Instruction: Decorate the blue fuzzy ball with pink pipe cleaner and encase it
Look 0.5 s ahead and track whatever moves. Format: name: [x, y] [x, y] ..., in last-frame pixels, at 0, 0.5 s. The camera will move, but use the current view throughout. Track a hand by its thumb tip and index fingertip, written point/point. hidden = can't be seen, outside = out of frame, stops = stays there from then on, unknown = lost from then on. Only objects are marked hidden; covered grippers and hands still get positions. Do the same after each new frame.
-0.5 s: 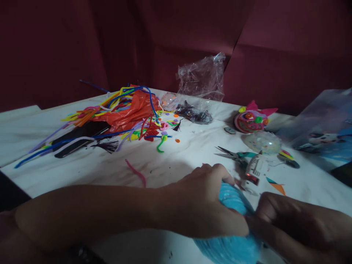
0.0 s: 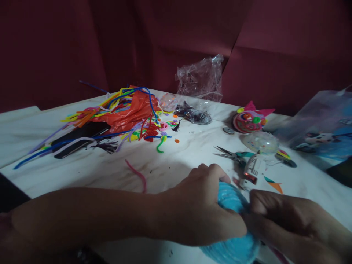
left hand: [246, 230]/[232, 193] [249, 244]/[233, 192]

